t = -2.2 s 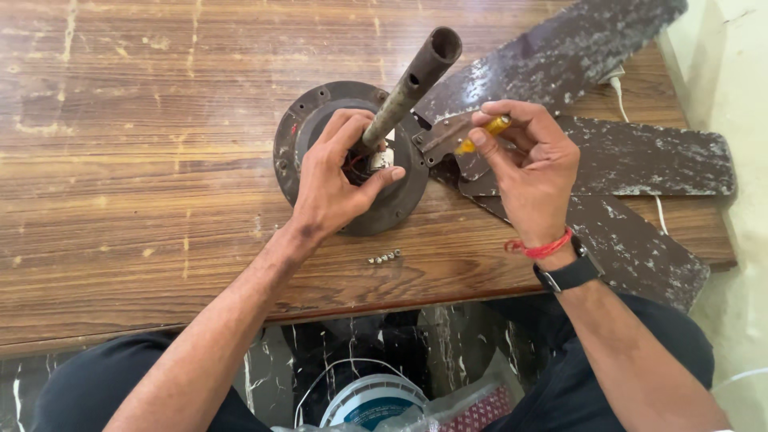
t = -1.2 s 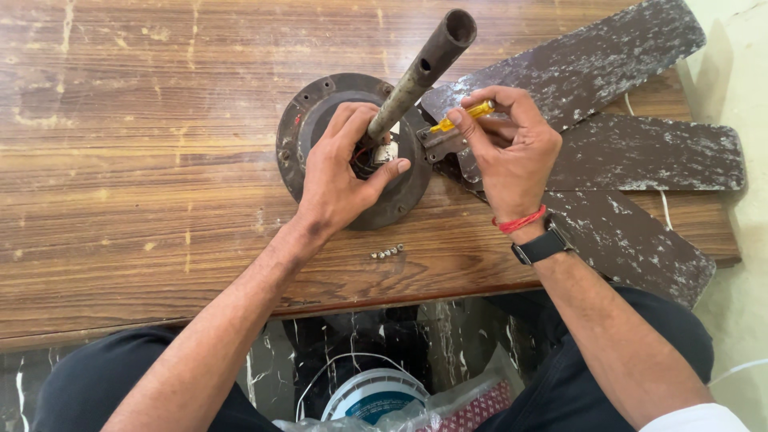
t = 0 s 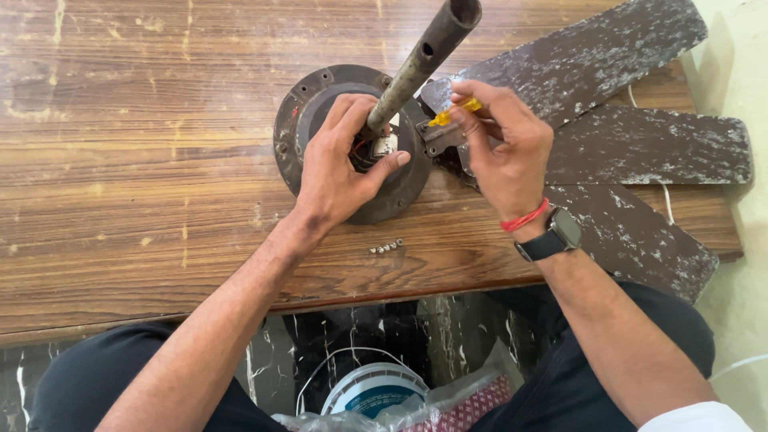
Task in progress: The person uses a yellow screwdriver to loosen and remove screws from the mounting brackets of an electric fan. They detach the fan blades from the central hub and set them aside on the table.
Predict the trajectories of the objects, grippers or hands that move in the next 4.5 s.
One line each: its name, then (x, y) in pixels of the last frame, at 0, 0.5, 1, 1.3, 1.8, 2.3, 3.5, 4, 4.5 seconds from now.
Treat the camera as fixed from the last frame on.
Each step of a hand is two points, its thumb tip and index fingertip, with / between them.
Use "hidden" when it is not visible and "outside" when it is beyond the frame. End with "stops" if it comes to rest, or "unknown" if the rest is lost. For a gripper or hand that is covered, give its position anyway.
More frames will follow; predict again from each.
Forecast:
yellow screwdriver: (454, 113) (439, 121) (453, 114) stops
right hand: (454, 109)/(455, 80) (450, 119)/(442, 101) (456, 112)/(459, 81) (453, 116)/(446, 92) (456, 117)/(457, 90) (458, 119)/(461, 87) (466, 110)/(470, 99) (467, 109)/(471, 92) (470, 106)/(474, 92)

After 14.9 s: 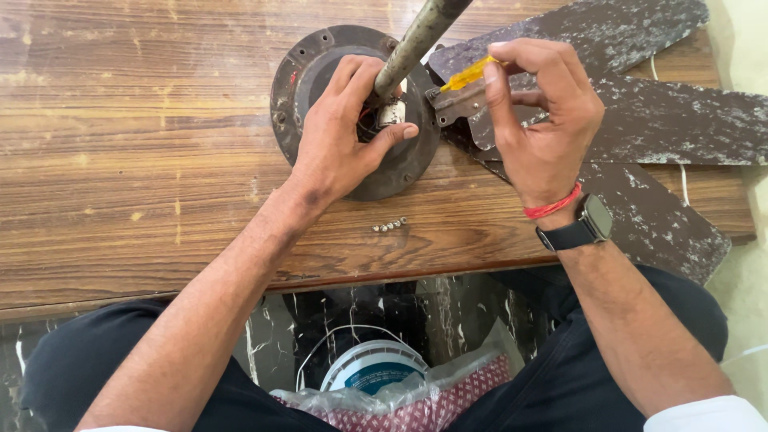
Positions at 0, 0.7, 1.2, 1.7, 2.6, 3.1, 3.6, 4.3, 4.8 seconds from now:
yellow screwdriver: (467, 76) (467, 74) (467, 76) (468, 75) (469, 76) (470, 75) (470, 72) (484, 75) (485, 76)
fan motor hub with downrod: (355, 113) (355, 112) (354, 113) (356, 113) (355, 113) (355, 114) (359, 114) (368, 116) (372, 118)
small metal screw: (432, 94) (431, 93) (430, 95) (431, 94) (431, 94) (430, 95) (438, 91) (449, 88) (455, 91)
right hand: (490, 65)/(495, 51) (488, 69)/(493, 50) (487, 67)/(491, 51) (489, 68)/(495, 50) (495, 71)/(496, 48) (497, 71)/(497, 43) (489, 68)/(499, 44) (505, 75)/(511, 44) (497, 74)/(505, 45)

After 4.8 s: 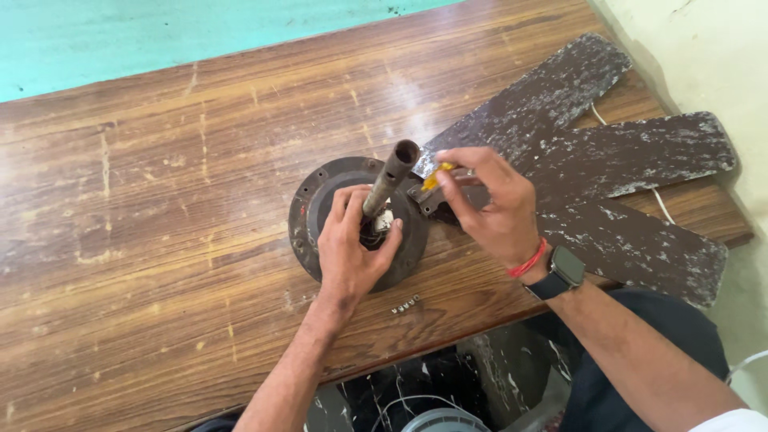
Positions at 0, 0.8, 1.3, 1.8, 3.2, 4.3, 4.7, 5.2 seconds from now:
yellow screwdriver: (434, 178) (437, 184) (438, 187) (446, 240) hidden hidden hidden hidden
small metal screw: (415, 193) (417, 187) (417, 183) hidden (416, 288) (425, 287) stops
left hand: (397, 220)/(376, 196) (395, 222)/(374, 195) (395, 220)/(372, 193) (390, 216)/(369, 191) (391, 214)/(368, 184) (385, 210)/(374, 194) (381, 207)/(381, 190) (368, 186)/(346, 174)
right hand: (444, 173)/(442, 154) (419, 194)/(417, 179) (418, 191)/(420, 177) (429, 258)/(418, 238) (420, 298)/(416, 282) (451, 249)/(431, 225) (461, 274)/(429, 245) (455, 272)/(426, 244)

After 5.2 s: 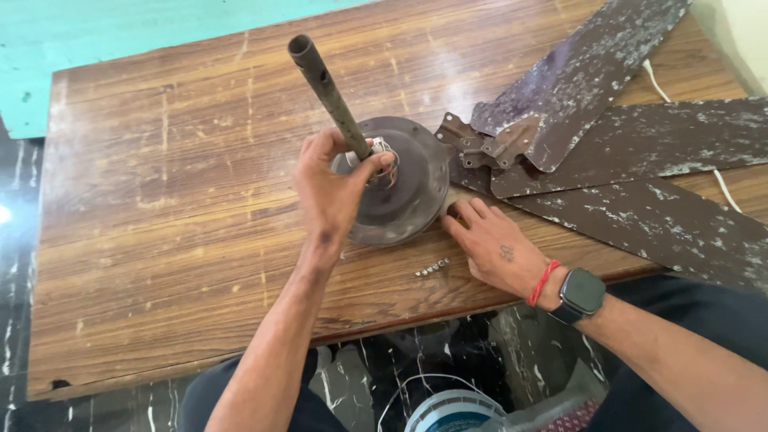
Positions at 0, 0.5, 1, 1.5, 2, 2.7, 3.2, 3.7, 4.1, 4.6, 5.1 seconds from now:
fan motor hub with downrod: (384, 180) (383, 174) (382, 173) (381, 172) (375, 165) (370, 161) (366, 156) (364, 154) (359, 150) (353, 150) (351, 145)
left hand: (386, 155)/(365, 143) (356, 130)/(355, 104) (362, 130)/(340, 123) (349, 117)/(334, 99) (342, 109)/(326, 74) (342, 101)/(327, 73) (351, 101)/(321, 91) (349, 97)/(327, 84) (344, 93)/(334, 63) (341, 90)/(311, 82) (338, 100)/(310, 87)
right hand: (477, 251)/(448, 220) (456, 242)/(439, 217) (453, 240)/(439, 215) (451, 239)/(437, 218) (448, 238)/(434, 219) (444, 237)/(429, 219) (449, 236)/(429, 219) stops

